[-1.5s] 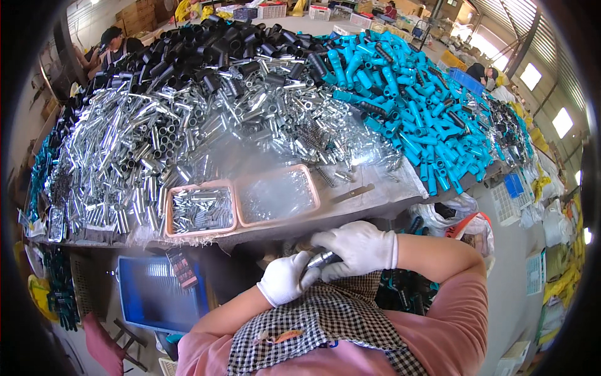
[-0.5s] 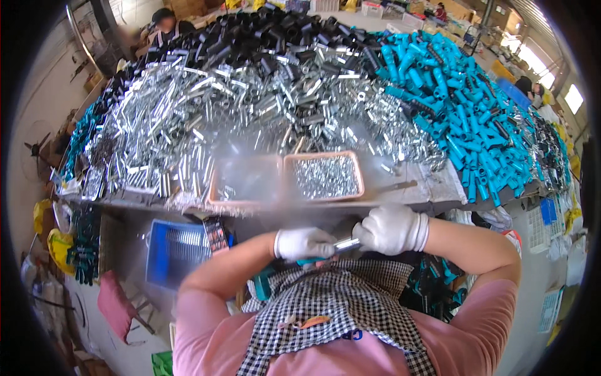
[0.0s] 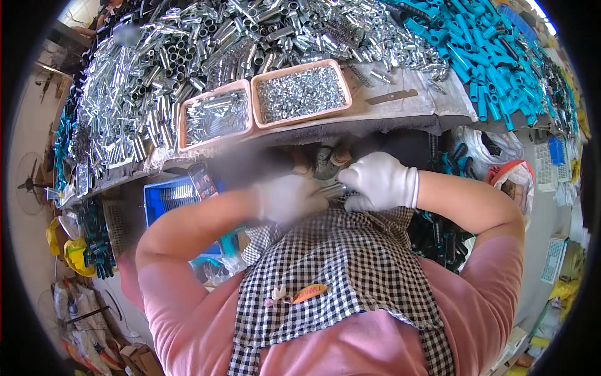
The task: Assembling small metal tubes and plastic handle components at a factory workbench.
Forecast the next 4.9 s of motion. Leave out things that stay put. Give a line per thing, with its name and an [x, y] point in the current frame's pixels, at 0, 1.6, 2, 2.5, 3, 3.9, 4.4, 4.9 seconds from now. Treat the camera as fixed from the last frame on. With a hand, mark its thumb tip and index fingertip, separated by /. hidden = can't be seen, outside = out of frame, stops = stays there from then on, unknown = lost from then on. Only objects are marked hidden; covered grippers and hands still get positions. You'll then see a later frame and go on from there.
teal and black handle tool with metal tip: [296, 202] [287, 190] [285, 201] [263, 174] [319, 167] [345, 171] [360, 177] [359, 173]
left hand: [324, 207]/[311, 205] [311, 198]/[308, 188] [312, 205]/[302, 196] [301, 178]/[291, 166] [246, 181]/[241, 178] [221, 181]/[206, 174] [352, 177]/[354, 170] [354, 164]/[355, 174]
right hand: [346, 200]/[357, 191] [339, 193]/[358, 207] [331, 192]/[340, 184] [332, 142]/[342, 178] [362, 187]/[350, 161] [347, 173]/[349, 174] [351, 177]/[349, 177] [349, 171]/[352, 174]

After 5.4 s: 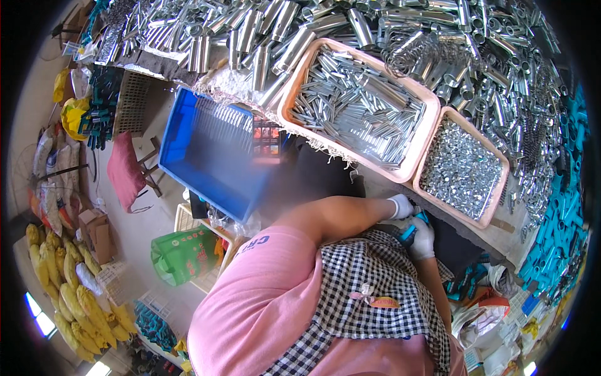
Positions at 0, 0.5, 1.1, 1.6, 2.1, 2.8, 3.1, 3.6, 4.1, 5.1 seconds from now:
left hand: [417, 212]/[412, 209] [417, 212]/[417, 204] [418, 212]/[410, 209] [420, 214]/[410, 213] [420, 213]/[406, 214] [417, 213]/[410, 210] [420, 214]/[410, 211] [420, 200]/[418, 192] [396, 216]/[395, 211] [401, 211]/[399, 206]
right hand: [412, 219]/[410, 214] [415, 219]/[413, 219] [414, 220]/[411, 219] [414, 221]/[413, 222] [414, 220]/[413, 220] [414, 221]/[413, 221] [414, 221]/[413, 221] [416, 199]/[421, 189] [397, 206]/[399, 192] [383, 197]/[383, 181]

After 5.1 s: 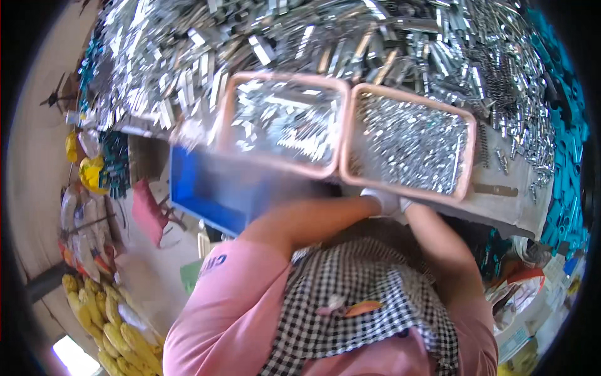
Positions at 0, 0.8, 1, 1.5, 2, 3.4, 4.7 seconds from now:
teal and black handle tool with metal tip: hidden hidden [394, 205] [458, 325] hidden hidden hidden
left hand: [394, 200]/[394, 195] [388, 207]/[390, 191] [381, 175]/[383, 194] [410, 249]/[421, 240] [369, 213]/[368, 204] [308, 189]/[293, 184] outside
right hand: [374, 190]/[372, 174] [367, 170]/[375, 158] [399, 231]/[402, 211] [459, 352]/[479, 331] [458, 288]/[461, 285] [485, 178]/[490, 167] [507, 133]/[496, 119]

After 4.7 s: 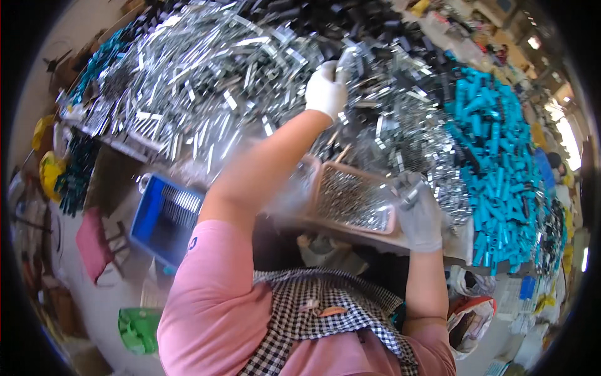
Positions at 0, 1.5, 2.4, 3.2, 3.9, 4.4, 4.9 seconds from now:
short steel cylinder fitting: [410, 193] [342, 263] stops
left hand: [344, 71]/[335, 67] [240, 227]/[219, 213] [241, 227]/[221, 213] [243, 217]/[222, 199] [243, 229]/[228, 212] [243, 229]/[230, 211] [239, 227]/[219, 214]
right hand: [418, 182]/[411, 176] [329, 265]/[333, 255] [332, 264]/[336, 255] [332, 263]/[335, 256] [334, 264]/[334, 256] [334, 264]/[334, 256] [331, 266]/[339, 255]

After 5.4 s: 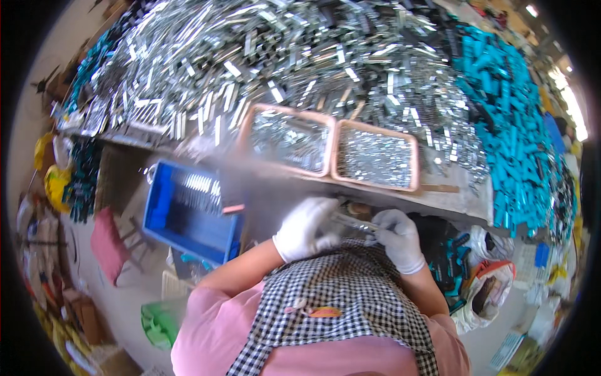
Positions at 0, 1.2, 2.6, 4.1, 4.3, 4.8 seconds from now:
short steel cylinder fitting: [377, 229] [421, 222] [318, 234] [322, 229] stops
shiny steel tube: [351, 222] [399, 206] [307, 233] [301, 224] [301, 222] [301, 227]
left hand: [339, 238]/[333, 203] [362, 210]/[370, 189] [311, 245]/[306, 237] [225, 200]/[220, 201] [211, 201]/[209, 202] [243, 212]/[244, 213]
right hand: [376, 233]/[383, 229] [412, 224]/[419, 216] [297, 243]/[303, 216] [313, 239]/[316, 224] stops

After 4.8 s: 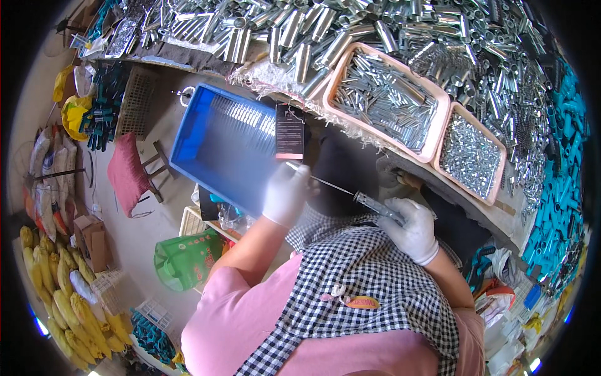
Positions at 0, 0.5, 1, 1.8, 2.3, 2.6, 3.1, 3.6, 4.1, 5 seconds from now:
short steel cylinder fitting: [393, 216] [408, 226] [423, 231] [424, 232] [423, 229] [423, 229] [449, 224] [459, 225] [466, 217] [469, 216]
shiny steel tube: [371, 204] [389, 211] [404, 216] [404, 218] [401, 210] [407, 212] [437, 204] [448, 207] [455, 195] [462, 197]
thin steel rod with blade tip: [317, 179] [358, 192] [375, 196] [381, 202] [375, 190] [388, 196] [421, 185] hidden hidden hidden
left hand: [305, 169]/[304, 169] [351, 180]/[352, 184] [367, 181]/[370, 188] [384, 194]/[386, 198] [376, 182]/[380, 188] [392, 188]/[394, 193] [426, 179]/[424, 187] [445, 185]/[443, 194] [453, 175]/[448, 184] [463, 178]/[460, 181]
right hand: [383, 221]/[388, 205] [398, 229]/[406, 213] [411, 235]/[421, 220] [412, 235]/[421, 221] [410, 230]/[420, 217] [410, 232]/[422, 219] [442, 223]/[454, 221] [447, 230]/[456, 208] [454, 217]/[466, 201] [457, 216]/[465, 202]

